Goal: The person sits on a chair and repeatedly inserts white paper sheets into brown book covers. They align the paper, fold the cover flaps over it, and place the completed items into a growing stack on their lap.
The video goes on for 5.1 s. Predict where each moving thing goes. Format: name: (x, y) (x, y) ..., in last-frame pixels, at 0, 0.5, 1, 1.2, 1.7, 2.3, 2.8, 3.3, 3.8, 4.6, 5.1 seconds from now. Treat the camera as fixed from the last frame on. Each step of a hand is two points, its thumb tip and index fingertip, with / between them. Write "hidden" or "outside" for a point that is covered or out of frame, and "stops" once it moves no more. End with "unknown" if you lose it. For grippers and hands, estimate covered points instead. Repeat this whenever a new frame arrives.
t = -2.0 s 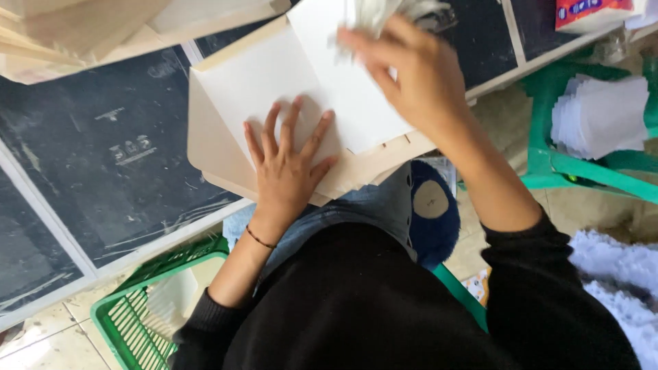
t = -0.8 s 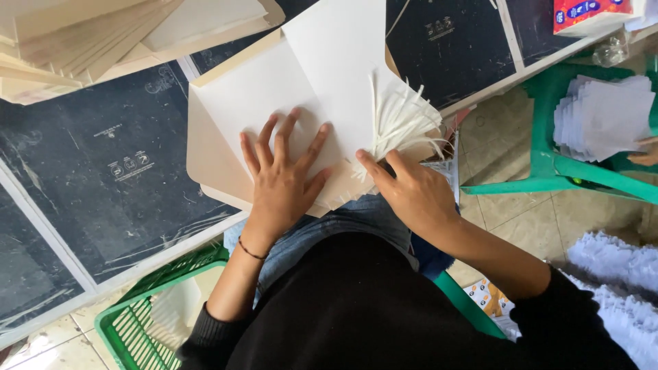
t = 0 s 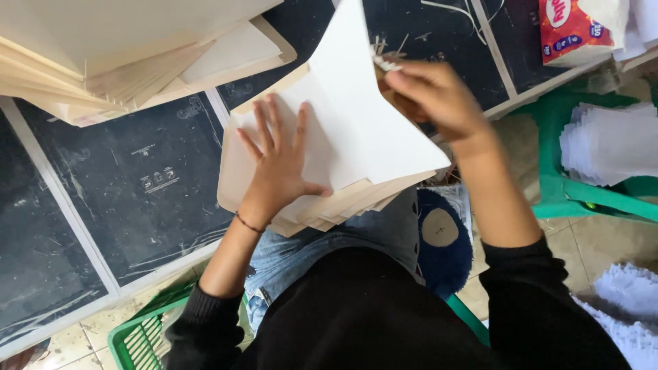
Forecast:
bundle of white paper strips: (385, 58) (334, 89) (331, 91) (341, 75) (374, 22) (330, 25) (340, 49) (385, 99) (390, 147) (385, 67) (340, 86)
brown and white paper cover: (324, 134) (299, 146) (292, 153) hidden hidden hidden hidden hidden hidden hidden hidden
brown and white paper cover: (113, 26) (113, 26) (144, 50) (272, 127) (289, 134) (299, 138) (296, 142) (296, 137) (297, 140) (323, 123) (287, 148)
left hand: (341, 197)/(302, 106) (284, 151)/(277, 125) (188, 71)/(177, 70) (293, 175)/(286, 174) (323, 177)/(306, 159) (325, 178)/(317, 153) (328, 181)/(322, 159) (327, 181)/(319, 160) (331, 177)/(324, 158) (337, 200)/(293, 112) (291, 168)/(285, 137)
right hand: (389, 80)/(370, 88) (315, 140)/(301, 119) (318, 137)/(302, 117) (325, 141)/(334, 151) (350, 61)/(359, 67) (312, 68)/(291, 42) (319, 91)/(303, 72) (375, 141)/(356, 128) (380, 187)/(358, 175) (389, 94)/(370, 86) (312, 144)/(299, 119)

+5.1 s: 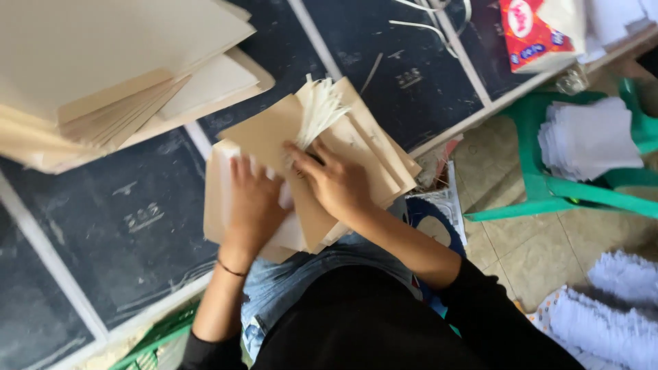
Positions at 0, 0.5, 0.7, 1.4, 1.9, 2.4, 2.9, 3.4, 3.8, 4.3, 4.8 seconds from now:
bundle of white paper strips: (320, 111) (316, 116) (320, 107) (333, 76) (354, 100) (374, 165) (389, 68) (319, 111) (311, 121) (339, 90) (377, 49)
brown and white paper cover: (108, 51) (106, 79) (253, 150) (282, 165) (285, 169) (284, 169) (301, 159) (275, 179) (266, 182) hidden hidden
brown and white paper cover: hidden hidden (85, 85) (85, 85) (85, 85) (85, 85) (85, 85) (85, 85) (83, 103) (258, 150) (289, 169)
left hand: (279, 191)/(270, 161) (190, 120)/(190, 124) (294, 201)/(293, 203) (327, 210)/(316, 212) (329, 208)/(304, 168) (328, 206)/(301, 163) (315, 225)/(271, 145) (302, 212)/(284, 162) (171, 130)/(170, 92) (285, 202)/(277, 202) (318, 204)/(309, 185)
right hand: (297, 168)/(282, 146) (298, 165)/(285, 146) (307, 160)/(302, 149) (311, 128)/(301, 113) (333, 130)/(313, 120) (373, 206)/(346, 196) (386, 93)/(371, 75) (302, 163)/(284, 142) (304, 166)/(281, 149) (313, 172)/(305, 161) (366, 85)/(349, 62)

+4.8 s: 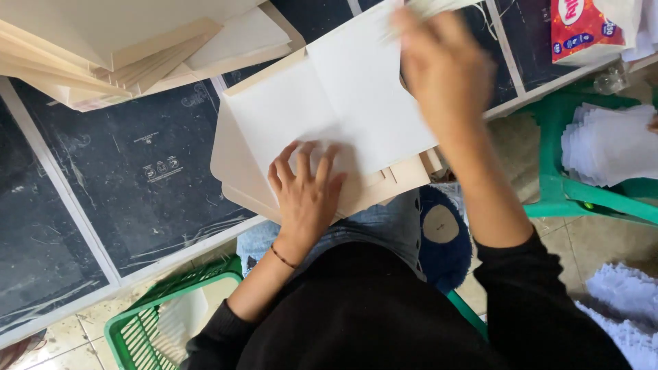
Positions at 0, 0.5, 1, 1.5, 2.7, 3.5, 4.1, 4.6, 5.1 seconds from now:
bundle of white paper strips: (427, 8) (335, 36) (406, 135) (402, 137) (413, 48) (349, 73) (360, 57) (370, 43) (344, 37)
brown and white paper cover: (324, 123) (312, 132) (318, 125) (319, 125) (343, 110) (300, 140) hidden hidden hidden
brown and white paper cover: hidden hidden hidden hidden outside outside (321, 106) (317, 117) (318, 124)
left hand: (339, 173)/(333, 151) (339, 169)/(332, 142) (342, 173)/(335, 141) (343, 172)/(336, 143) (346, 194)/(327, 91) (188, 42)/(170, 21) (319, 184)/(313, 192) (333, 183)/(343, 144) (336, 179)/(340, 146)
right hand: (407, 49)/(394, 21) (347, 49)/(334, 30) (387, 182)/(372, 166) (383, 182)/(370, 166) (400, 75)/(393, 90) (323, 127)/(316, 98) (374, 94)/(372, 84) (346, 101)/(332, 81) (356, 46)/(341, 26)

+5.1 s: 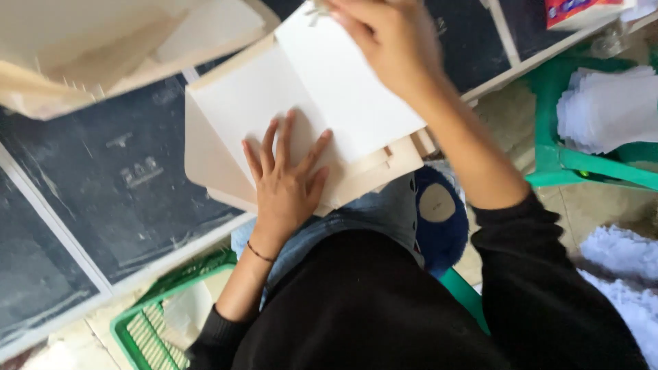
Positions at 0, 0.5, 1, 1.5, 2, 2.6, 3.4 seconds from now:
bundle of white paper strips: (321, 10) (389, 114) (474, 19) (374, 25) (333, 41) (344, 14) (369, 11)
brown and white paper cover: (298, 113) (294, 110) (305, 108) (313, 112) (286, 125) (329, 169) hidden
brown and white paper cover: outside outside outside outside outside (250, 66) (324, 100)
left hand: (325, 167)/(328, 132) (330, 160)/(328, 128) (299, 175)/(316, 125) (338, 180)/(300, 74) (243, 108)/(226, 64) (270, 144)/(265, 147) (336, 163)/(319, 144)
right hand: (336, 20)/outside (380, 165)/(361, 152) (464, 45)/(464, 48) (383, 54)/(373, 80) (313, 103)/(294, 75) (318, 103)/(302, 74) (358, 71)/(327, 45)

